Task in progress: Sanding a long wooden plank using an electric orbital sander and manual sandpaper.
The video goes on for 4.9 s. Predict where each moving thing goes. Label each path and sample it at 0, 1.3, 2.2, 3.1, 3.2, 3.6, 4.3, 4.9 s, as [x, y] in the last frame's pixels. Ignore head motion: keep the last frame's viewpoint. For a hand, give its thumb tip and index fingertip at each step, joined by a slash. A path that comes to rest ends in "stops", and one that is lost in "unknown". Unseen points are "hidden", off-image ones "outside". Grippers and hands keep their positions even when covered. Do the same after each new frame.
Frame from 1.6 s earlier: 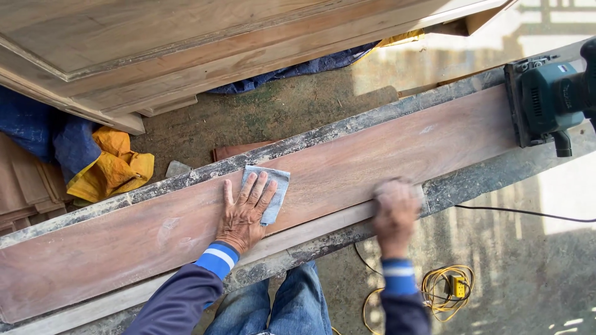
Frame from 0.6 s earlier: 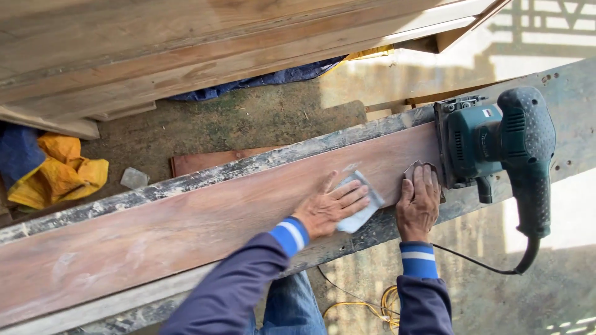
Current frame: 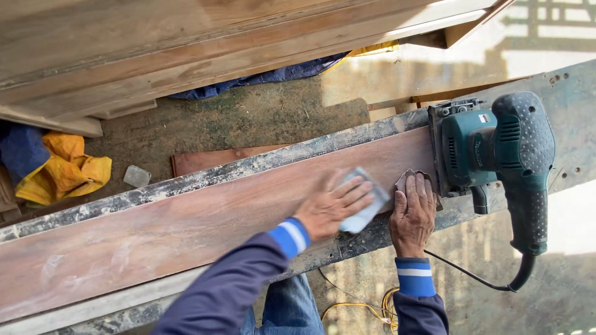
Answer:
light blue folded sanding sheet: [361, 200] [243, 221] [246, 220] [242, 224] [241, 226] [358, 180] [401, 200] [270, 225]
dark brown sandpaper piece: [416, 190] [364, 178] [352, 181] [320, 205] [328, 213] [421, 178] [437, 241] [383, 209]
left hand: [346, 207]/[362, 190] [244, 244]/[253, 213] [245, 244]/[255, 214] [244, 253]/[253, 219] [243, 250]/[255, 216] [347, 199]/[370, 176] [378, 217]/[412, 199] [261, 239]/[283, 223]
right hand: [399, 192]/[409, 176] [346, 179]/[355, 163] [340, 181]/[345, 169] [299, 217]/[306, 196] [309, 224]/[315, 207] [405, 177]/[415, 164] [453, 242]/[437, 243] [367, 214]/[370, 204]

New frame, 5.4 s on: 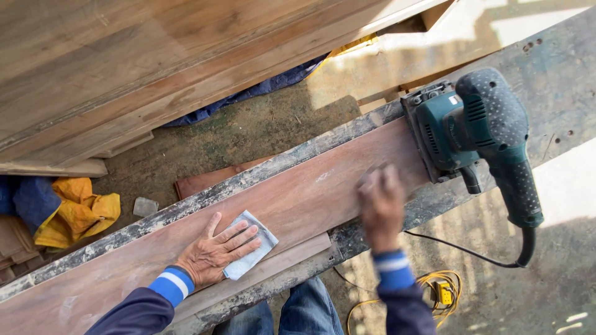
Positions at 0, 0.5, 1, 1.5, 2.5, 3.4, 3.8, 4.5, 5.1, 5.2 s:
light blue folded sanding sheet: [248, 244] [247, 240] [247, 239] [244, 237] [323, 208] [171, 267] [102, 292] [100, 292] [103, 294] [105, 293]
dark brown sandpaper piece: [379, 183] [382, 155] [382, 145] [384, 134] [406, 209] [332, 213] [161, 291] [282, 206] [300, 180] [261, 199]
left hand: [241, 260]/[260, 240] [240, 256]/[258, 237] [241, 256]/[259, 236] [240, 255]/[255, 234] [304, 231]/[336, 204] [170, 288]/[181, 262] [111, 313]/[108, 284] stops
right hand: [361, 183]/[365, 189] [362, 157]/[368, 152] [355, 153]/[349, 159] [359, 140]/[365, 127] [420, 206]/[410, 205] [332, 219]/[337, 205] [169, 295]/[158, 280] [266, 207]/[268, 206] [284, 180]/[288, 165] [249, 203]/[246, 188]

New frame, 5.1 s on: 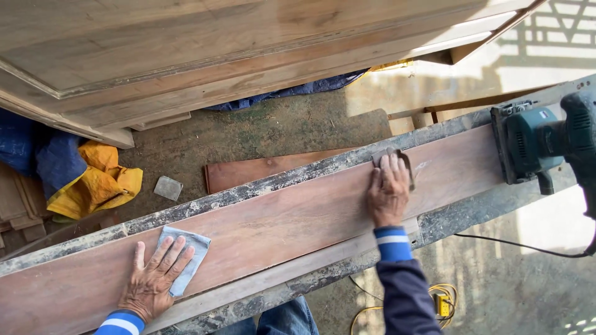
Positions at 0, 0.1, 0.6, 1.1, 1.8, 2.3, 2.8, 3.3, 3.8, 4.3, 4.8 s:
light blue folded sanding sheet: [183, 259] [183, 259] [187, 261] [190, 254] [192, 256] [189, 259] [260, 248] [335, 237] [404, 199] [117, 267] [84, 275]
dark brown sandpaper piece: [392, 168] [353, 183] [353, 186] [366, 192] [258, 259] [278, 254] [431, 203] [465, 181] [477, 183] [217, 224] [169, 233]
left hand: [185, 278]/[190, 248] [186, 280]/[191, 249] [194, 285]/[196, 250] [194, 281]/[199, 249] [197, 289]/[204, 247] [193, 284]/[200, 252] [236, 264]/[271, 247] [324, 251]/[342, 232] [388, 217]/[409, 192] [141, 270]/[113, 256] [111, 276]/[70, 266]
right hand: [375, 168]/[381, 154] [339, 185]/[339, 171] [336, 188]/[341, 172] [346, 191]/[357, 177] [239, 268]/[240, 253] [258, 262]/[269, 244] [421, 205]/[428, 194] [451, 183]/[457, 170] [467, 190]/[472, 178] [219, 251]/[208, 231] [174, 260]/[153, 241]

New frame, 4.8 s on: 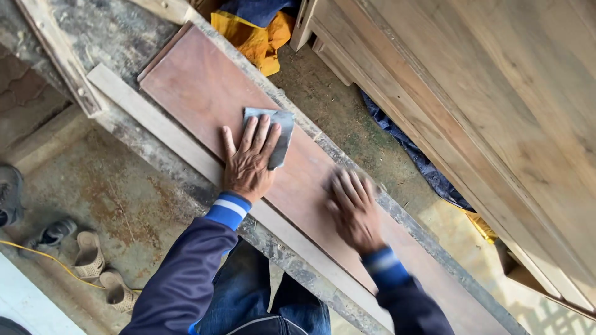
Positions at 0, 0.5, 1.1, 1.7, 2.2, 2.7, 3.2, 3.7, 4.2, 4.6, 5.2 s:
light blue folded sanding sheet: [269, 136] [268, 129] [268, 129] [267, 128] [269, 127] [268, 129] [270, 128] [277, 132] [283, 148] [288, 155] [286, 158]
dark brown sandpaper piece: [352, 186] [402, 240] [392, 245] [400, 253] [362, 235] [310, 197] [306, 200] [338, 240] [410, 287] [327, 237] [351, 262]
left hand: [275, 156]/[275, 123] [274, 151]/[275, 117] [275, 151]/[276, 121] [274, 151]/[273, 120] [273, 151]/[275, 119] [274, 151]/[276, 120] [275, 151]/[276, 119] [281, 159]/[286, 126] [276, 183]/[296, 146] [272, 185]/[301, 157] [272, 183]/[302, 160]
right hand: [329, 202]/[335, 176] [384, 261]/[389, 236] [374, 270]/[380, 244] [382, 276]/[388, 250] [344, 262]/[345, 232] [285, 231]/[289, 198] [281, 230]/[288, 196] [305, 264]/[323, 233] [380, 279]/[399, 269] [299, 238]/[322, 226] [325, 259]/[346, 250]

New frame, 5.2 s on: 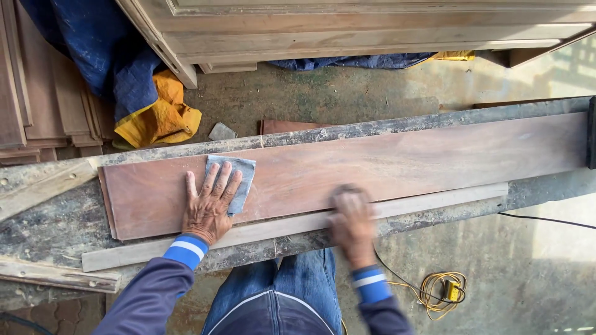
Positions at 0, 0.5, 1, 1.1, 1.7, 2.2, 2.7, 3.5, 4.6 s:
light blue folded sanding sheet: [230, 183] [231, 184] [348, 184] [369, 182] [411, 175] [394, 157] [373, 154] [466, 154] [360, 160]
dark brown sandpaper piece: [350, 200] [291, 194] [454, 177] [450, 170] [462, 167] [463, 159] [470, 158] [513, 160] [488, 147]
left hand: [241, 209]/[240, 173] [235, 204]/[241, 172] [335, 207]/[353, 178] [351, 201]/[368, 177] [395, 195]/[418, 169] [384, 177]/[402, 148] [384, 176]/[389, 141] [454, 174]/[473, 144] [364, 182]/[371, 149]
right hand: [333, 217]/[338, 196] [279, 212]/[281, 188] [435, 174]/[453, 167] [436, 173]/[449, 163] [448, 177]/[454, 163] [436, 168]/[460, 151] [442, 167]/[465, 149] [488, 163]/[508, 153] [461, 152]/[481, 136]

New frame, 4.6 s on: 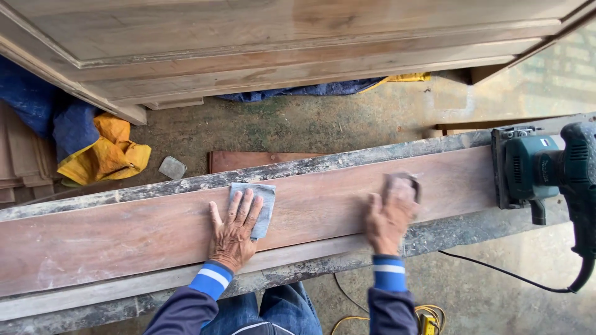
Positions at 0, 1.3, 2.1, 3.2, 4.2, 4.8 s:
light blue folded sanding sheet: [251, 209] [228, 203] [226, 201] [226, 202] [315, 198] [192, 202]
dark brown sandpaper piece: [401, 191] [297, 183] [343, 176] [350, 218] [453, 205] [329, 221]
left hand: [259, 231]/[261, 198] [230, 228]/[235, 195] [228, 229]/[233, 193] [228, 223]/[234, 195] [331, 213]/[327, 188] [216, 217]/[196, 191]
right hand: [373, 195]/[396, 178] [275, 209]/[288, 178] [314, 179]/[337, 161] [320, 232]/[345, 211] [420, 215]/[446, 195] [315, 256]/[318, 220]

